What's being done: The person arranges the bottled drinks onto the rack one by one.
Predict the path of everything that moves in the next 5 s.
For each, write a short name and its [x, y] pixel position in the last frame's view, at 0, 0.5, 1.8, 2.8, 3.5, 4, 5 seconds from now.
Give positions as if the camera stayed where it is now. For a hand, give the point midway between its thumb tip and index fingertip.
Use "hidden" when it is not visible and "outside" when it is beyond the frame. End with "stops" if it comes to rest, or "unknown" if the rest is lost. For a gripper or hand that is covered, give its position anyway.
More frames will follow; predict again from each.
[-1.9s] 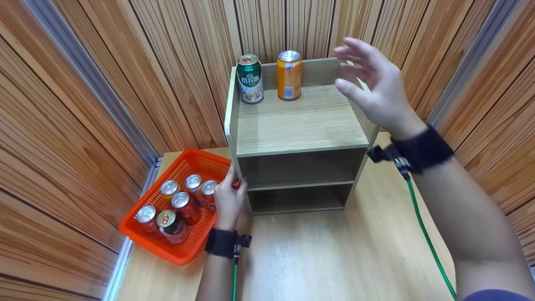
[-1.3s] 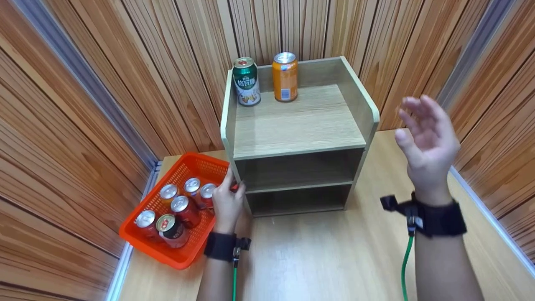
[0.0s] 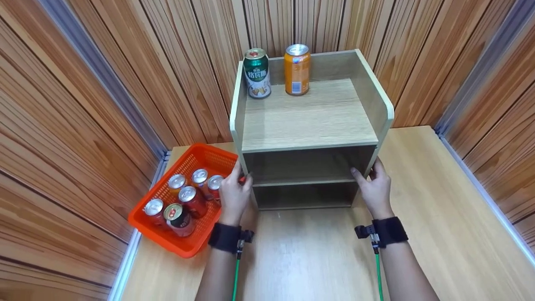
red drink can: [192, 201] hidden [196, 202] [192, 189] [233, 204] [270, 218] [301, 232]
left hand: [250, 165] [222, 172] [203, 195] [197, 182] [242, 196] [279, 211] [310, 231]

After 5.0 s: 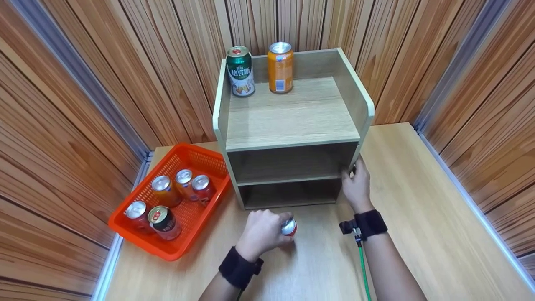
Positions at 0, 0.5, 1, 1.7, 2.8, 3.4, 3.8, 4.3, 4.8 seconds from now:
left hand: [297, 228] [297, 226] [292, 220] [223, 154] [230, 152] stops
right hand: [352, 159] [351, 159] [350, 161] [350, 161] [361, 163] [304, 201] [291, 216] [284, 221] [284, 225]

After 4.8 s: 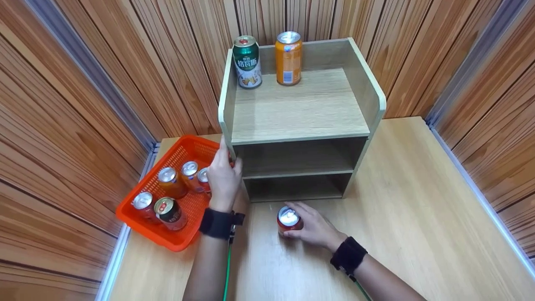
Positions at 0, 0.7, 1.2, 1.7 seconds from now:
red drink can: [288, 222] [315, 185] [336, 124] [324, 45]
right hand: [289, 219] [315, 178] [337, 108] [325, 21]

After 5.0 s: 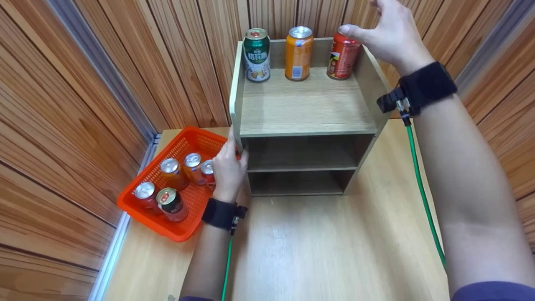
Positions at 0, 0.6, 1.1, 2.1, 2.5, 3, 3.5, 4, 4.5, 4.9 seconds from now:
red drink can: [209, 172] [209, 172] [209, 172] [209, 172] [211, 172] [213, 172] [214, 172] [213, 173] [210, 162] [236, 178]
left hand: [243, 137] [243, 138] [243, 139] [243, 139] [237, 142] [222, 166] [224, 168] [222, 169] [214, 153] [241, 171]
right hand: [361, 10] [395, 54] [404, 98] [367, 137] [362, 140] [365, 138] [365, 140] [367, 145] stops

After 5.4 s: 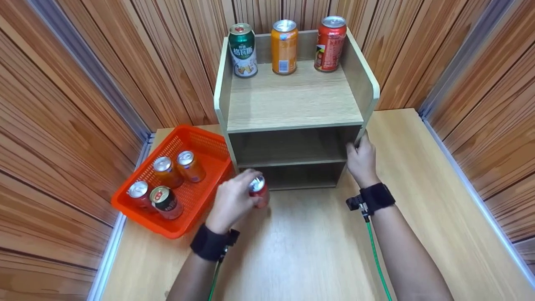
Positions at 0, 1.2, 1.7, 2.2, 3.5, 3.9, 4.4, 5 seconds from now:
red drink can: [258, 191] [287, 211] [286, 213] stops
left hand: [266, 186] [295, 209] [295, 212] [232, 144] [232, 134] stops
right hand: [355, 136] [355, 137] [355, 137] [356, 137] [356, 152] [326, 176] [291, 203] [281, 211]

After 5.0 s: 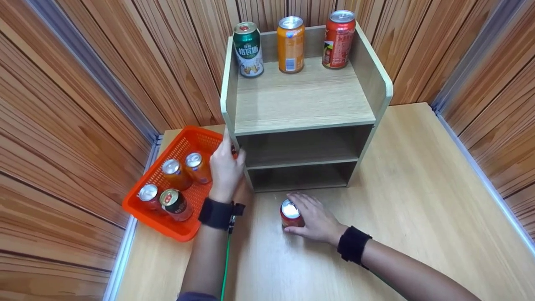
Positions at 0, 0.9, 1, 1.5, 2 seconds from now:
red drink can: [292, 215] [302, 212] [302, 210] [296, 164] [276, 91]
right hand: [291, 213] [298, 210] [297, 207] [291, 158] [268, 78]

